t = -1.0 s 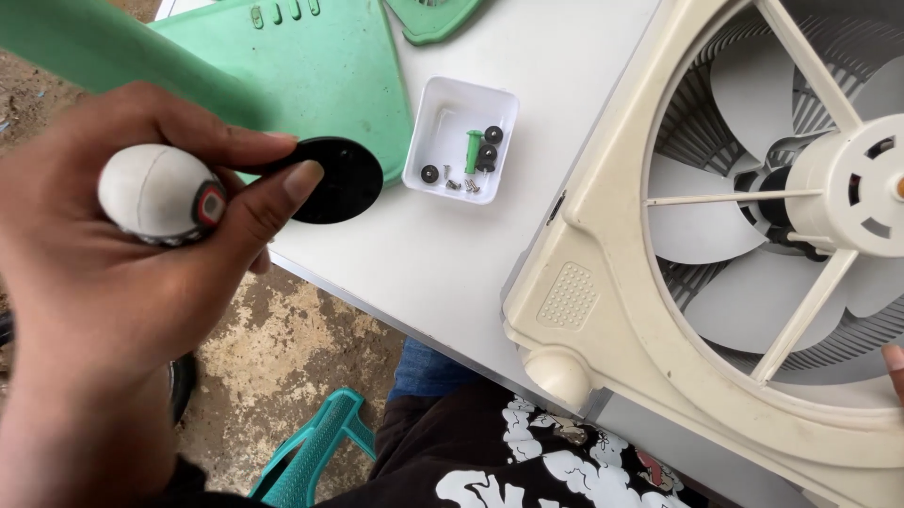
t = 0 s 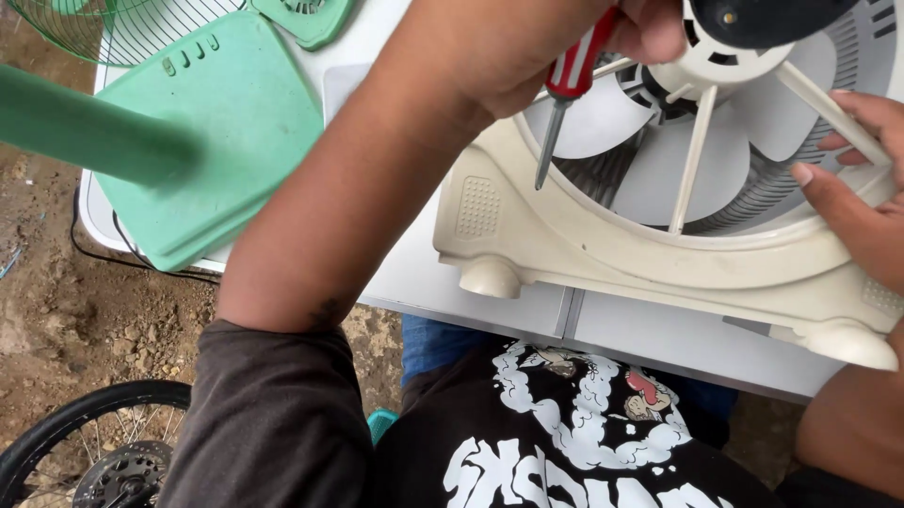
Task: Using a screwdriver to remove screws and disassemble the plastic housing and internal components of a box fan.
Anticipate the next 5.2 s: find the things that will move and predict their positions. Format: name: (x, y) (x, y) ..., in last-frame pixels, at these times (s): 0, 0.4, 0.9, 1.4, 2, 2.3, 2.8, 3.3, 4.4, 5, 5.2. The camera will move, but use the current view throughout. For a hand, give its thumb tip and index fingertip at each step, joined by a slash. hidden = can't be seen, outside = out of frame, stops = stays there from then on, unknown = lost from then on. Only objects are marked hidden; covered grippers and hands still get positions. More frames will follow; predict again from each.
red and white flag-patterned screwdriver: (572, 71) (621, 81) hidden hidden outside outside outside outside (645, 9) (626, 25) (613, 30)
black plastic disc: (770, 8) (747, 6) hidden hidden outside outside outside outside outside (732, 6) (728, 5)
cream box fan body: (699, 85) (722, 69) (722, 76) (709, 66) (696, 61) (695, 61) (701, 55) stops
left hand: (661, 6)/(676, 10) outside unknown
right hand: (803, 167)/(832, 94) (827, 182)/(844, 131) (831, 195)/(838, 144) (817, 190)/(815, 151) (810, 188)/(809, 146) (809, 191)/(810, 149) (838, 172)/(844, 122) outside outside outside outside

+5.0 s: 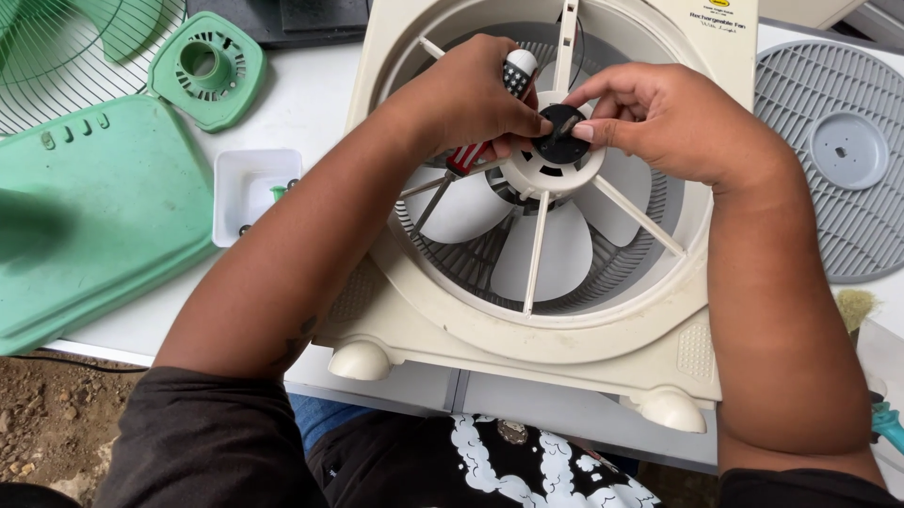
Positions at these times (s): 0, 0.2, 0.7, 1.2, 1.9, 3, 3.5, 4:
red and white flag-patterned screwdriver: (469, 148) (465, 148) (454, 119) (463, 120) (467, 133) (455, 135) (455, 129) (402, 58)
round grey fan grille: (843, 158) (843, 158) (843, 158) (843, 158) (843, 158) (843, 145) (846, 108) (852, 37)
left hand: (547, 130)/(528, 101) (550, 131)/(516, 63) (559, 33)/(518, 49) (558, 28)/(521, 54) (566, 79)/(534, 76) (544, 75)/(517, 76) (540, 65)/(512, 68) outside
right hand: (579, 130)/(566, 110) (577, 130)/(564, 108) (648, 38)/(677, 106) outside/(711, 89) (810, 139)/(841, 142) (837, 143)/(841, 135) unknown

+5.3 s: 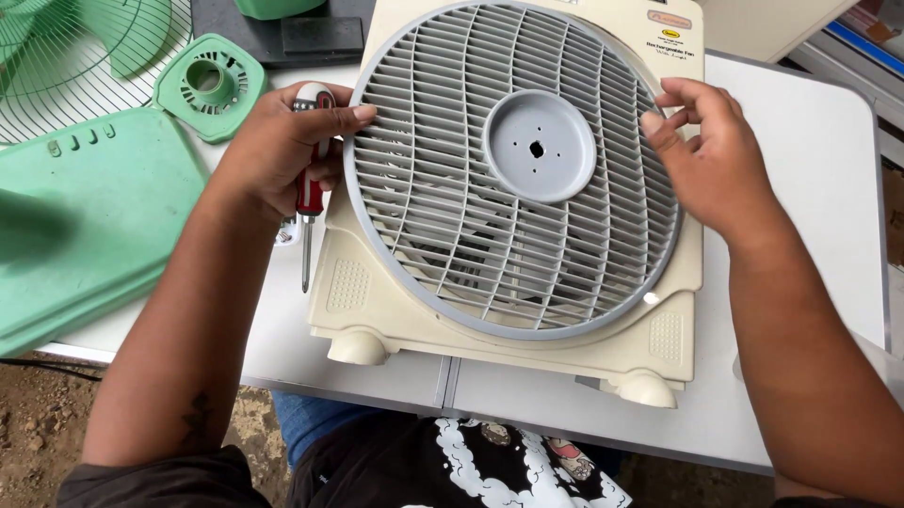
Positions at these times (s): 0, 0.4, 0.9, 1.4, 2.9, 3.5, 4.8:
red and white flag-patterned screwdriver: (311, 183) (314, 181) (311, 156) (308, 129) (348, 97) (357, 112) (416, 132)
round grey fan grille: (514, 167) (529, 202) (582, 162) (648, 114) (544, 153) stops
right hand: (646, 120)/(665, 81) (692, 132)/(685, 112) unknown

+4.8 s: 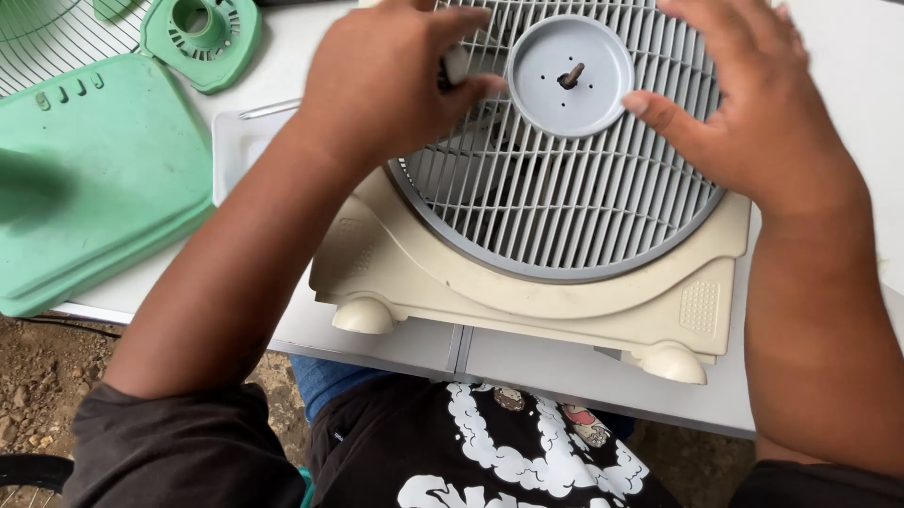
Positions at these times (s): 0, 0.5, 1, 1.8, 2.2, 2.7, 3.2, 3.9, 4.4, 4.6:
red and white flag-patterned screwdriver: (424, 73) (449, 101) (250, 31) (371, 502) (672, 450) (804, 397) (744, 386) (743, 382) (759, 362) (761, 356)
left hand: (491, 80)/(455, 38) (529, 119)/(516, 47) outside/(282, 46) outside/(410, 434) (468, 503)/(508, 407) (225, 171)/(225, 168) (222, 184)/(247, 178) (237, 165)/(245, 189) (281, 181)/(279, 189) (265, 174)/(272, 175)
right hand: (635, 99)/(674, 33) (603, 114)/(603, 11) (579, 225)/(604, 217) (515, 502)/(482, 355) (608, 497)/(652, 390) (777, 329)/(749, 292) (703, 332)/(745, 308) (690, 329)/(739, 307) (700, 309)/(726, 289) (707, 315)/(740, 285)

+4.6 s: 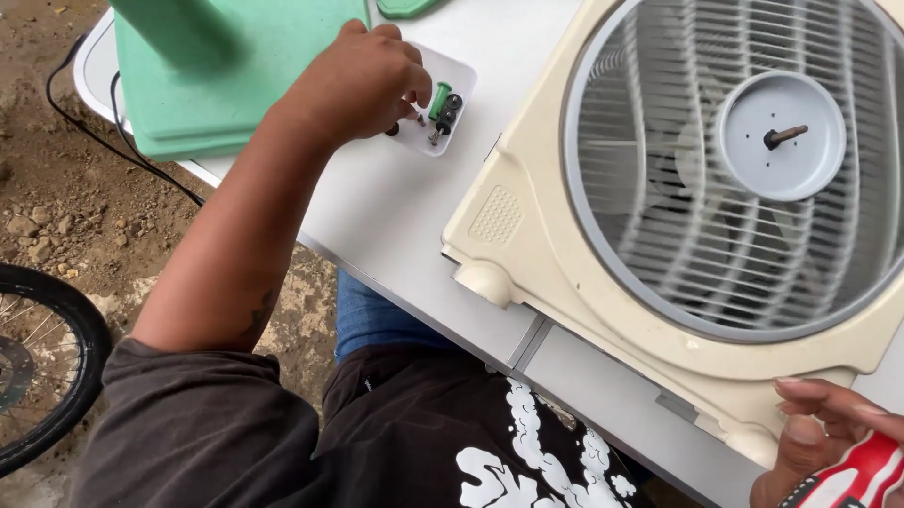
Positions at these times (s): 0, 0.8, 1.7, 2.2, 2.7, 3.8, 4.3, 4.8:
red and white flag-patterned screwdriver: (856, 476) (855, 462) (847, 467) (840, 462) (835, 461) (824, 456) (822, 455) (820, 465)
small white parts tray: (438, 100) (438, 100) (438, 100) (438, 100) (438, 100) (424, 125) (423, 153) (435, 159)
left hand: (402, 110)/(408, 114) (404, 128)/(427, 125) (419, 118)/(422, 132) (417, 105)/(430, 110) (394, 128)/(394, 122) (361, 103)/(381, 99) (376, 120)/(391, 117) (381, 171)/(399, 175)
right hand: (810, 414)/(855, 399) (814, 400)/(852, 394) (804, 403)/(832, 395) (798, 399)/(814, 395) (787, 396)/(803, 400) (771, 384)/(773, 394) (773, 384)/(756, 400) (779, 395)/(765, 401)

